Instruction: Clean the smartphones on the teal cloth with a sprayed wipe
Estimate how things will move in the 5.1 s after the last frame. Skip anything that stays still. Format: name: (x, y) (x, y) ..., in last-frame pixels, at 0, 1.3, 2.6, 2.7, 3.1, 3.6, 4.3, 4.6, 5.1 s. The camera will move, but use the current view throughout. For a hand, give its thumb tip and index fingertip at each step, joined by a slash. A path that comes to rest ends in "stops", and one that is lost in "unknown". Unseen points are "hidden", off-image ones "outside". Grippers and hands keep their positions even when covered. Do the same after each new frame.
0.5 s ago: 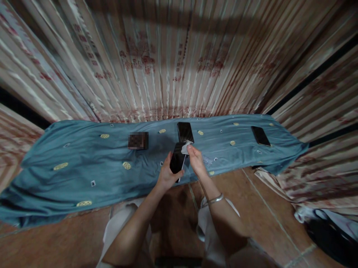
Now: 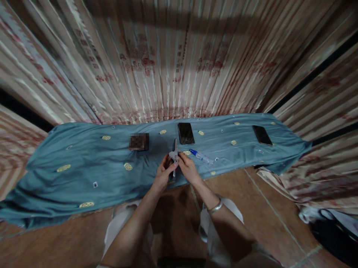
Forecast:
lavender smartphone: (175, 157) (170, 162) (178, 167) (177, 166) (172, 163) (173, 163) (169, 156) (165, 157) (169, 161)
white cleaning wipe: (173, 156) (182, 146) (184, 147) (184, 147) (184, 148) (177, 154) (163, 168) (163, 173) (174, 158)
left hand: (179, 163)/(172, 153) (165, 161)/(174, 155) (176, 163)/(178, 156) (174, 163)/(178, 155) (167, 159)/(174, 154) (168, 158)/(175, 153) (162, 156)/(169, 159) (158, 155)/(168, 153) (163, 158)/(169, 155)
right hand: (177, 157)/(172, 152) (179, 146)/(178, 145) (185, 147)/(181, 144) (186, 147)/(182, 145) (185, 150)/(180, 148) (179, 154)/(173, 150) (168, 169)/(159, 167) (169, 174)/(161, 173) (178, 160)/(172, 157)

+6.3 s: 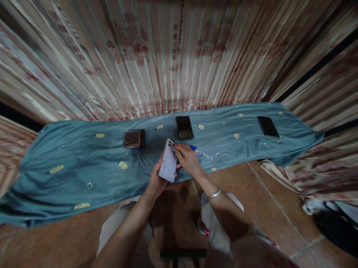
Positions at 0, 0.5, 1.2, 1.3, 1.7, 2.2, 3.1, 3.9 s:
lavender smartphone: (168, 161) (173, 164) (169, 162) (171, 163) (174, 165) (172, 164) (172, 164) (165, 157)
white cleaning wipe: (174, 150) (178, 146) (173, 156) (174, 155) (177, 148) (180, 149) (174, 151) (159, 178)
left hand: (164, 159)/(168, 151) (168, 161)/(173, 154) (165, 160)/(168, 152) (167, 161)/(169, 152) (172, 163)/(170, 153) (169, 162)/(167, 152) (168, 160)/(169, 152) (158, 156)/(168, 153)
right hand: (178, 149)/(172, 148) (182, 146)/(175, 143) (176, 155)/(169, 153) (177, 153)/(169, 151) (181, 148)/(174, 145) (183, 146)/(177, 143) (177, 152)/(170, 148) (166, 176)/(156, 177)

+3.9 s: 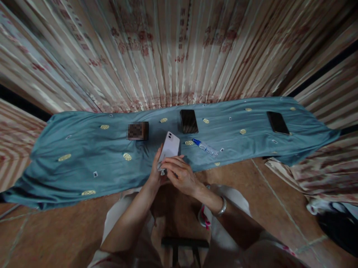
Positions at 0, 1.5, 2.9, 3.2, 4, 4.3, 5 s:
lavender smartphone: (169, 150) (172, 153) (190, 133) (190, 131) (192, 123) (191, 122) (189, 120)
white cleaning wipe: (162, 170) (183, 143) (199, 156) (200, 150) (199, 143) (198, 144) (197, 140)
left hand: (161, 149)/(171, 146) (168, 151)/(167, 143) (184, 136)/(175, 127) (182, 136)/(179, 133) (189, 132)/(186, 130) (189, 134)/(185, 129) (188, 135)/(185, 129)
right hand: (169, 168)/(159, 169) (186, 142)/(181, 138) (197, 145)/(195, 145) (196, 141)/(196, 141) (200, 134)/(199, 130) (198, 133)/(198, 128) (197, 132)/(195, 127)

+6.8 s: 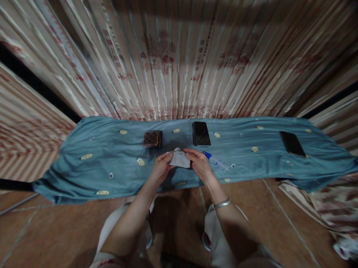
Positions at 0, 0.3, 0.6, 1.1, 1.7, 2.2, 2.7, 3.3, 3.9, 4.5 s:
white cleaning wipe: (180, 159) (179, 160) (177, 163) (175, 158) (176, 157) (175, 155) (172, 155) (173, 155) (174, 155) (168, 158)
clear spray bottle with blue cap: (216, 162) (216, 162) (216, 162) (209, 154) (193, 156) (184, 155) (176, 157) (178, 156) (180, 157) (178, 160)
left hand: (175, 153)/(174, 153) (176, 155)/(176, 153) (177, 159)/(175, 158) (176, 158)/(173, 153) (176, 155)/(173, 151) (175, 154)/(173, 152) (172, 153)/(171, 151) (174, 154)/(173, 152) (176, 155)/(174, 153) (167, 156)/(166, 153)
right hand: (186, 154)/(185, 150) (184, 154)/(183, 151) (193, 153)/(191, 151) (203, 155)/(204, 151) (187, 159)/(189, 151) (182, 157)/(184, 146) (179, 161)/(175, 150) (180, 159)/(177, 149) stops

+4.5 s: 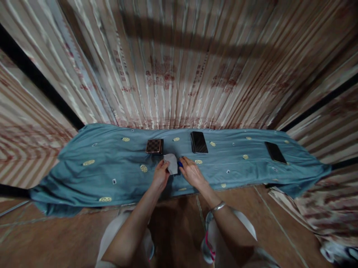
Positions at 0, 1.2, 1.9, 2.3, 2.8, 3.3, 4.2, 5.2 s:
white cleaning wipe: (171, 164) (186, 165) (182, 164) (166, 178) (171, 164) (166, 159) (177, 153) (184, 156)
clear spray bottle with blue cap: (181, 165) hidden hidden (192, 172) stops
brown checkered flip phone: (154, 146) (153, 145) (164, 181) (166, 177) (167, 160) (166, 159) (175, 159) (176, 162)
left hand: (171, 161)/(169, 159) (162, 149)/(146, 138) (159, 178)/(160, 169) (156, 169)/(165, 171) (164, 156)/(166, 151) (161, 156)/(167, 156) (171, 158)/(175, 152) (174, 159)/(178, 156)
right hand: (181, 166)/(179, 159) (193, 161)/(193, 162) (185, 165)/(180, 163) (168, 198)/(163, 179) (171, 176)/(169, 162) (165, 177)/(164, 161) (176, 169)/(178, 152) (183, 163)/(182, 150)

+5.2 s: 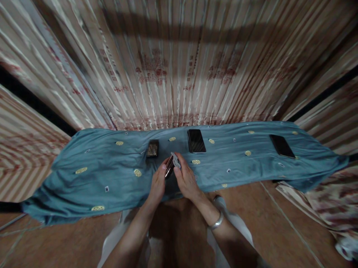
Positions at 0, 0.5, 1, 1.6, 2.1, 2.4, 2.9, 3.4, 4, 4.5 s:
white cleaning wipe: (176, 160) (177, 159) (166, 163) (177, 159) (182, 160) (184, 159) (181, 159) hidden hidden (177, 162)
brown checkered flip phone: (169, 166) (168, 166) (164, 164) (167, 166) (170, 168) (173, 166) (172, 166) (178, 169) (173, 164) (174, 164)
left hand: (165, 164)/(171, 159) (159, 162)/(171, 159) (161, 163)/(170, 158) (159, 162)/(168, 160) (159, 162)/(171, 163) (176, 169)/(166, 158) (176, 173)/(168, 158) (182, 180)/(174, 162) (177, 169)/(170, 158) (180, 172)/(174, 161)
right hand: (175, 168)/(175, 153) (179, 163)/(174, 154) (162, 180)/(165, 158) (180, 160)/(176, 152) (179, 161)/(177, 157) (181, 160)/(179, 155) (178, 162)/(177, 155) (189, 154)/(177, 155) (182, 161)/(171, 155) (180, 161)/(177, 155)

